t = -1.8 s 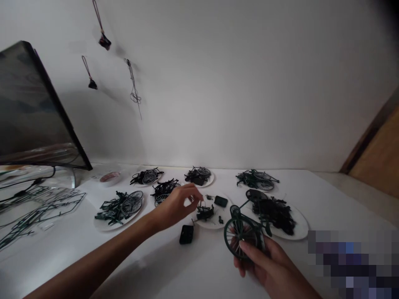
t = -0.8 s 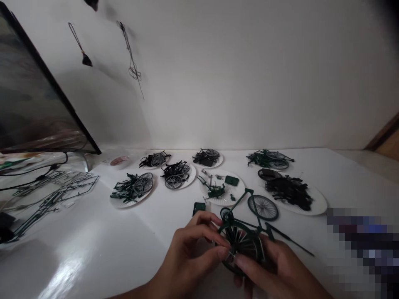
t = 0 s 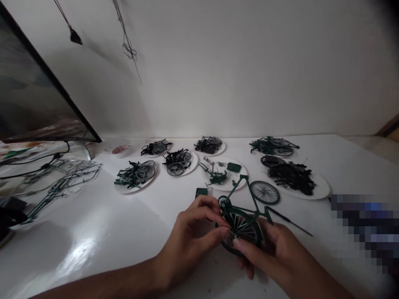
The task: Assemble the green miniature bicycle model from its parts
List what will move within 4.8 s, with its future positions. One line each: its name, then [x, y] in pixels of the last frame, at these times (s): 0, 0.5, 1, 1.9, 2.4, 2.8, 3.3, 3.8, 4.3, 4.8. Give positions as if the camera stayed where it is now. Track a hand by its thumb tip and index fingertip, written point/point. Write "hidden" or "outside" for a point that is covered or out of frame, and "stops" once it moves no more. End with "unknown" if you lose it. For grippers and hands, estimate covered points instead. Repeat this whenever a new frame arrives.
green miniature bicycle frame with rear wheel: [243, 218] [244, 216] [240, 222] [242, 220] [245, 215] [234, 212] [237, 211] [236, 211] [236, 218] [224, 225]
left hand: [229, 231]/[229, 230] [228, 234]/[225, 234] [230, 232]/[224, 232] [229, 234]/[224, 236] [230, 251]/[237, 252] [238, 261]/[228, 267] [238, 255]/[234, 261] [238, 257]/[240, 260] [216, 225]/[220, 204] [235, 247]/[221, 220]
right hand: [233, 240]/[235, 248] [232, 235]/[234, 243] [229, 236]/[225, 222] [230, 231]/[227, 231] [237, 224]/[237, 225] [238, 225]/[244, 237] [236, 223]/[241, 240] [236, 220]/[235, 231] [235, 228]/[229, 235] [230, 257]/[224, 241]

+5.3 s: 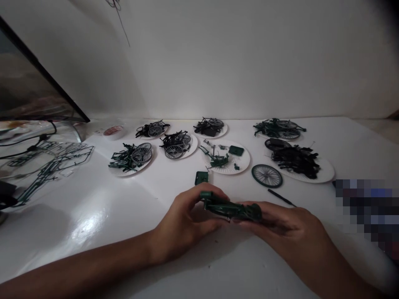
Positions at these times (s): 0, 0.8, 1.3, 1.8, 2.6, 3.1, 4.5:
green miniature bicycle frame with rear wheel: [229, 209] [229, 213] [232, 220] [236, 231] [241, 195] [230, 203] [230, 194]
left hand: [230, 226]/[227, 200] [230, 231]/[227, 205] [224, 222]/[236, 201] [225, 230]/[237, 211] [178, 160]/[187, 158] [218, 148]/[220, 143] [235, 143]/[234, 138]
right hand: [238, 221]/[234, 210] [238, 221]/[234, 210] [253, 216]/[240, 206] [248, 230]/[231, 209] [241, 211]/[242, 218] [235, 222]/[241, 230] [238, 215]/[237, 217]

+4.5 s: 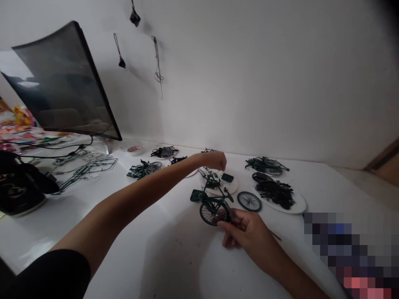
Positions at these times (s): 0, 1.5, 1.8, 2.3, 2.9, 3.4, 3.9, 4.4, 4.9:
green miniature bicycle frame with rear wheel: [215, 206] [221, 192] [223, 190] [221, 188] [221, 188] [221, 192] [217, 193] stops
left hand: [228, 171]/[228, 167] [195, 200]/[201, 210] [224, 212]/[224, 217] [220, 209]/[224, 216] [221, 211]/[225, 218] [223, 205]/[227, 213] [223, 212]/[229, 214] [223, 212]/[226, 214] [218, 211]/[222, 213]
right hand: [217, 220]/[219, 226] [222, 207]/[230, 193] [223, 206]/[228, 192] [224, 209]/[225, 194] [223, 210]/[224, 194] stops

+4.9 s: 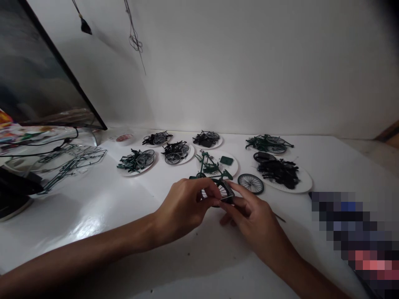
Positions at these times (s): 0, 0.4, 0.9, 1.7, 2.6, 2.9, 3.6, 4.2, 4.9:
green miniature bicycle frame with rear wheel: [214, 180] [212, 180] [212, 180] [212, 180] [212, 181] [211, 181] [215, 183] [214, 185] [207, 195]
left hand: [216, 199]/[220, 201] [215, 199]/[219, 201] [212, 201]/[215, 192] [214, 200]/[211, 206] [218, 203]/[213, 207] [215, 205]/[213, 211] [213, 200]/[214, 198] [217, 197]/[214, 197] [203, 197]/[200, 188]
right hand: [220, 199]/[220, 181] [221, 199]/[221, 186] [219, 200]/[222, 191] [217, 201]/[221, 193] [219, 203]/[222, 195] [217, 203]/[221, 195] [219, 202]/[224, 193] [219, 202]/[223, 192] [212, 211]/[216, 202]

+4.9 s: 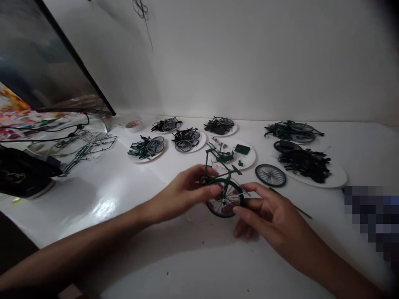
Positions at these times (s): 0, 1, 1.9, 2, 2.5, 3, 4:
green miniature bicycle frame with rear wheel: [224, 187] [225, 199] [226, 195] [226, 196] [228, 197] [229, 195] [225, 195]
left hand: [221, 189]/[216, 179] [230, 215]/[220, 189] [226, 210]/[226, 187] [226, 210]/[226, 187] [225, 206]/[222, 189] [226, 206]/[220, 194] [228, 207]/[220, 194]
right hand: [230, 205]/[232, 195] [241, 198]/[233, 197] [233, 202]/[230, 208] [232, 203]/[232, 210] [233, 205]/[230, 214] [234, 205]/[229, 215] [233, 211]/[230, 216]

